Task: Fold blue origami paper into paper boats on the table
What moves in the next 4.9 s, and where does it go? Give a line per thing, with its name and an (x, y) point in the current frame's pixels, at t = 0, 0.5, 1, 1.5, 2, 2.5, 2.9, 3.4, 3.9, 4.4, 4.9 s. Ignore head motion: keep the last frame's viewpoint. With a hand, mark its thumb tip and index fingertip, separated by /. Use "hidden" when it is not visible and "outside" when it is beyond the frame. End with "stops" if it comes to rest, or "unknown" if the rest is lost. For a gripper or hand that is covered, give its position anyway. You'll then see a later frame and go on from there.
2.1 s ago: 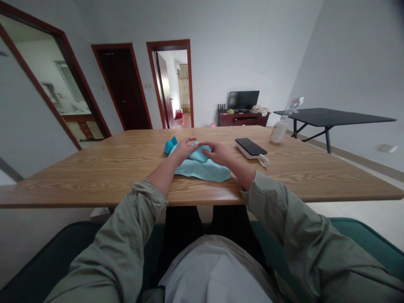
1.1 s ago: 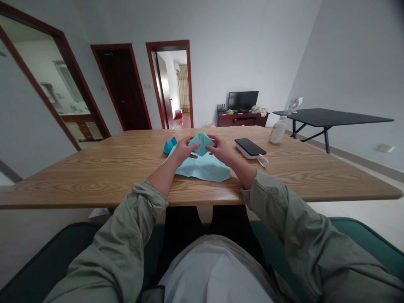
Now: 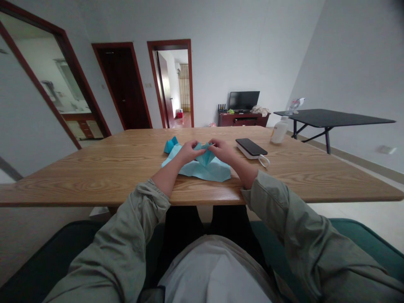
left hand: (206, 151)/(199, 151) (201, 155)/(202, 154) (194, 161)/(194, 158) (197, 161)/(197, 158) (199, 158)/(197, 159) (202, 159)/(202, 159) (201, 161)/(202, 161) (199, 161)/(199, 160) (200, 161)/(198, 159) (203, 163)/(200, 148) (198, 160)/(197, 158)
right hand: (209, 148)/(207, 148) (209, 155)/(210, 154) (213, 155)/(212, 155) (212, 159)/(211, 158) (207, 158)/(210, 159) (206, 161)/(205, 158) (206, 160)/(212, 163) (205, 155)/(209, 158) (207, 154)/(208, 155) (209, 155)/(209, 153) (208, 150)/(210, 143)

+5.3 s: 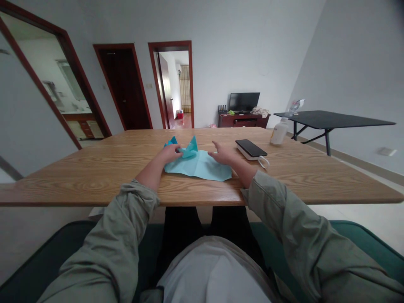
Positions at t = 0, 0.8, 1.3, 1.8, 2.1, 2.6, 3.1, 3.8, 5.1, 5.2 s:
light blue paper boat: (189, 149) (180, 146) (184, 148) (173, 132) (193, 134) (170, 134) (170, 145) (169, 158) (160, 157) (160, 157)
left hand: (182, 155)/(181, 154) (176, 157)/(174, 156) (179, 155)/(176, 154) (169, 143)/(167, 142) (185, 144)/(183, 142) (164, 141)/(162, 143) unknown
right hand: (208, 152)/(213, 141) (207, 159)/(210, 150) (208, 159)/(210, 153) (208, 159)/(210, 155) (208, 151)/(211, 136) (209, 162)/(210, 157) stops

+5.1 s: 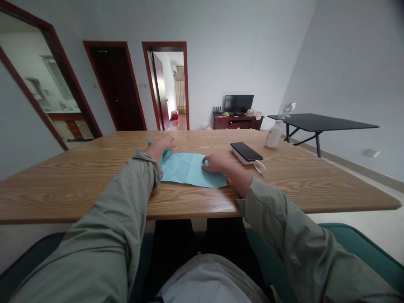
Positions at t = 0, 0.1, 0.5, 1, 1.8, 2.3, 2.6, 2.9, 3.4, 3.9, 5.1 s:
darker blue paper boat: (164, 151) (164, 152) (157, 152) (154, 153) (157, 154) (163, 150) (159, 150) (158, 153) (157, 153) (157, 153) (154, 152)
left hand: (175, 148)/(175, 141) (174, 148)/(174, 141) (165, 149)/(167, 142) (163, 148)/(161, 137) (159, 149)/(157, 149) (173, 151)/(170, 146) (168, 150)/(164, 145) (163, 151)/(161, 148) (153, 154)/(155, 151) (154, 156)/(157, 154) (153, 157)/(150, 158)

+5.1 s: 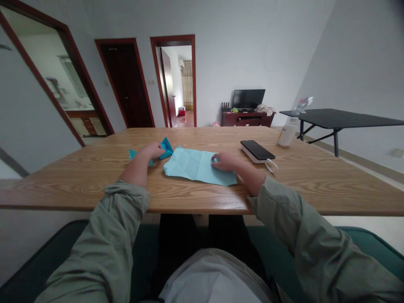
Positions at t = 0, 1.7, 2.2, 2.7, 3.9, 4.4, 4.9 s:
creased light blue paper sheet: (198, 166) (206, 166) (206, 166) (201, 171) (212, 146) (217, 149) (213, 147)
left hand: (164, 154)/(162, 155) (213, 190)/(218, 173) (214, 181)/(216, 172) (203, 167)/(207, 167) (202, 148)/(208, 145) (207, 154)/(198, 133) (197, 143)/(195, 139)

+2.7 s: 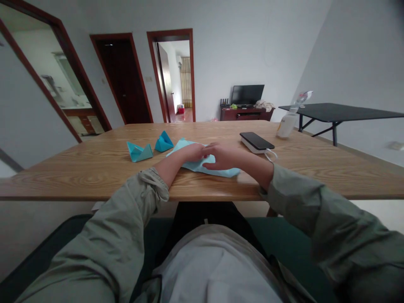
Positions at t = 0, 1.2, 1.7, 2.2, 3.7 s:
creased light blue paper sheet: (201, 162) (212, 136) (216, 139) (213, 137) (208, 161)
left hand: (203, 157)/(207, 157) (201, 134)/(208, 133) (206, 142)/(198, 122) (196, 132)/(194, 129) (209, 155)/(209, 149)
right hand: (205, 168)/(198, 160) (226, 134)/(224, 133) (228, 126)/(228, 120) (229, 122)/(222, 129) (207, 156)/(207, 149)

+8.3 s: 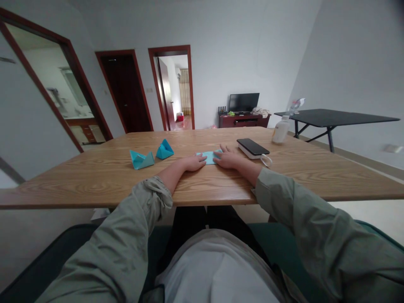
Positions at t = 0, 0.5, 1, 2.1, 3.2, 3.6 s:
creased light blue paper sheet: (209, 157) (208, 159) (210, 158) (212, 156) (210, 150) (208, 147)
left hand: (207, 163)/(207, 157) (206, 163)/(206, 156) (205, 163)/(204, 157) (208, 163)/(210, 158) (202, 148)/(205, 147) (199, 137)/(200, 139)
right hand: (213, 159)/(214, 153) (210, 161)/(212, 154) (220, 165)/(216, 158) (218, 165)/(208, 154) (218, 152)/(213, 149) (213, 143)/(213, 139)

